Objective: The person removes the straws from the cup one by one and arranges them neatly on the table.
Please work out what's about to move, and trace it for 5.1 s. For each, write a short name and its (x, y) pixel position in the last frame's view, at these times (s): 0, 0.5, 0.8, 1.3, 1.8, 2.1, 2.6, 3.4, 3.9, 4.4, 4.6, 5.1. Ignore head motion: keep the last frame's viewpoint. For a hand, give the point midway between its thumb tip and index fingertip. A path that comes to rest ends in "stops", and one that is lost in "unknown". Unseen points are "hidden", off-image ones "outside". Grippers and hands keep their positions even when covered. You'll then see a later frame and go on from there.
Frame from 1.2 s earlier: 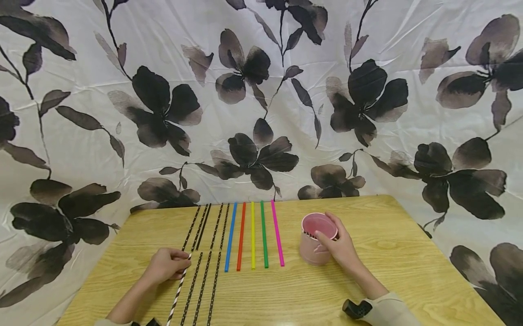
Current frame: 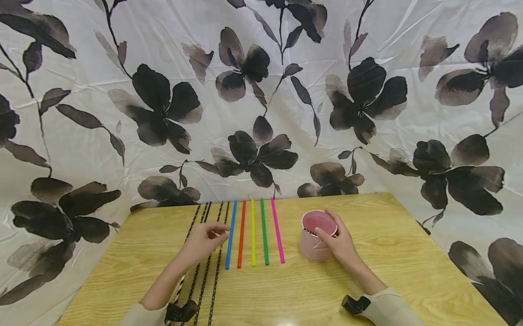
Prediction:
black paper straw with white pattern: (311, 233) (311, 233) (311, 233) (311, 232) (305, 230) (286, 218) (227, 227) (177, 259) (169, 279) (167, 284) (166, 287) (165, 291)
left hand: (223, 231) (279, 233) (292, 230) (302, 229) (289, 225) (266, 213) (210, 201) (177, 229) (176, 242) (172, 253) (172, 256) (173, 261)

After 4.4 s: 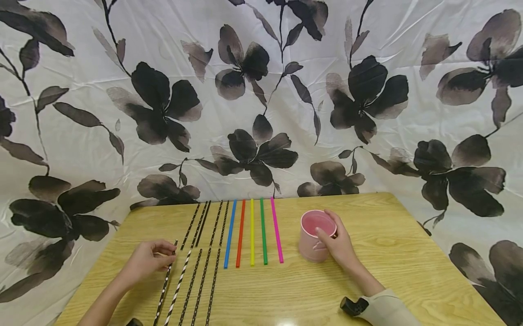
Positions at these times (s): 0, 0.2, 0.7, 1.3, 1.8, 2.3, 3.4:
left hand: (171, 252) (170, 255) (172, 260) stops

